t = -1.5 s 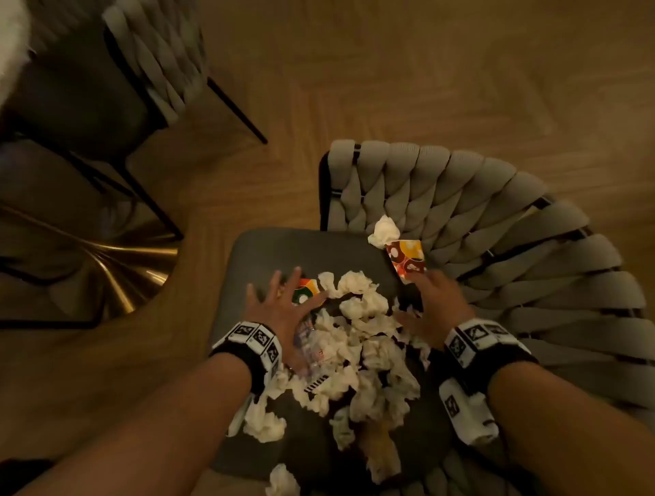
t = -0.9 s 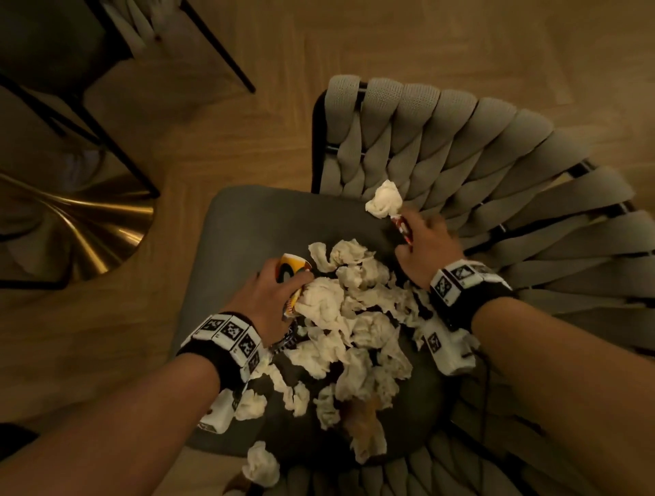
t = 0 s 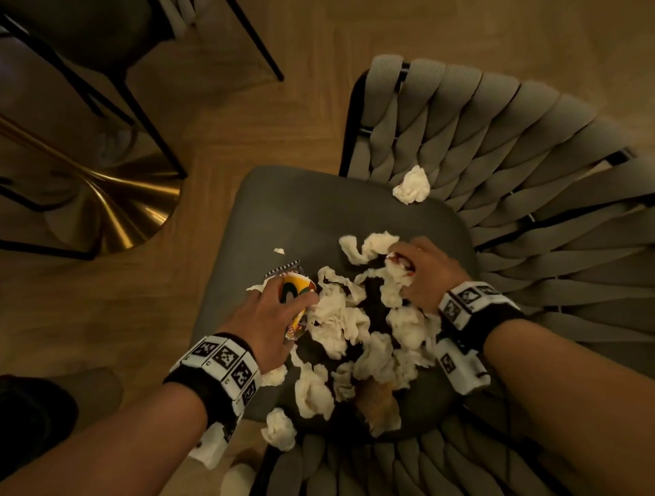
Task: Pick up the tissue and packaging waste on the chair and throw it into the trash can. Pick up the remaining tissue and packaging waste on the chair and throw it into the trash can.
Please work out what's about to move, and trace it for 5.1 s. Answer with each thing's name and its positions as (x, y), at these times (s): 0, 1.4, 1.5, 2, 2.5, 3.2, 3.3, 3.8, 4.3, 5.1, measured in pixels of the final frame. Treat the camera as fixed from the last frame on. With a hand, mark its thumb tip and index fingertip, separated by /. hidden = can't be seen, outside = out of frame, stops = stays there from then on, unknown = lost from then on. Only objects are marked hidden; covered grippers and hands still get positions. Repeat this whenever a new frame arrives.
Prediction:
yellow paper cup with tissue and clear wrapper: (305, 305) (232, 311) (159, 348) hidden outside outside outside outside (23, 424) (18, 431)
red paper cup with tissue bunch: (397, 269) (532, 319) (579, 348) hidden hidden outside outside hidden hidden hidden
left hand: (295, 342)/(315, 295) (206, 388)/(214, 294) (113, 452)/(95, 327) unknown
right hand: (399, 292)/(387, 251) (505, 315)/(496, 276) (516, 331)/(523, 278) unknown

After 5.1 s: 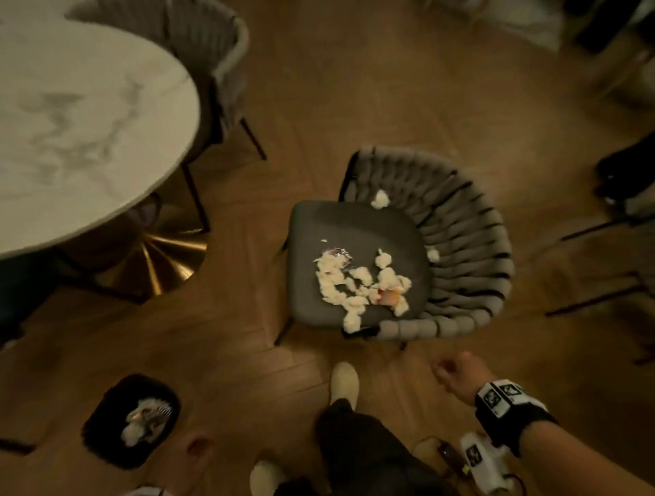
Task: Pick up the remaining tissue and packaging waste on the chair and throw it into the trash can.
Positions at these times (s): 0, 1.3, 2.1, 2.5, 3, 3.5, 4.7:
tissues with striped wrapper: (334, 271) (331, 272) (334, 269) (335, 267) (342, 293) (335, 287) (326, 253)
tissues with orange wrapper: (388, 295) (385, 285) (382, 237) (376, 211) (367, 256) (371, 283) (403, 261)
left hand: (208, 456)/(212, 448) (357, 305)/(365, 298) (348, 276)/(349, 256) (343, 276)/(346, 258) (350, 307)/(355, 291) (343, 288)/(349, 278) (340, 246)/(335, 242)
right hand: (434, 370)/(439, 381) (393, 287)/(379, 284) (383, 240)/(378, 232) (374, 214)/(374, 211) (367, 255)/(359, 252) (367, 278)/(355, 276) (398, 261)/(401, 261)

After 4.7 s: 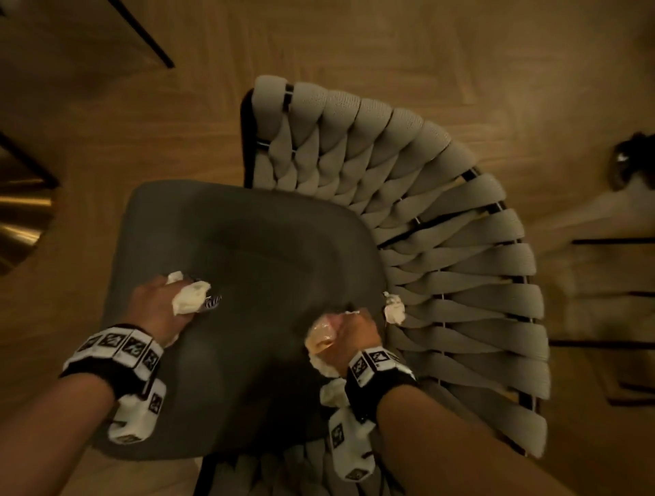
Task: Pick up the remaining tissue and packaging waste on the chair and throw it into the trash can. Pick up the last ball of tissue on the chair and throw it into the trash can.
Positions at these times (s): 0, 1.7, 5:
tissues with orange wrapper: (327, 343) hidden outside

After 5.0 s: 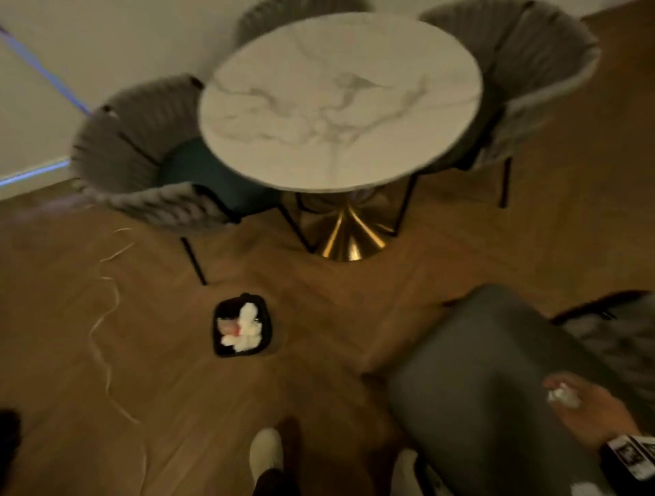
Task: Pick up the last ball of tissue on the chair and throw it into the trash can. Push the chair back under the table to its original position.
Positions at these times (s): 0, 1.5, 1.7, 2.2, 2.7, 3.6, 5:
grey woven-back chair: (527, 394) (527, 394) (527, 394) (527, 394) (527, 394) (483, 403) (398, 339)

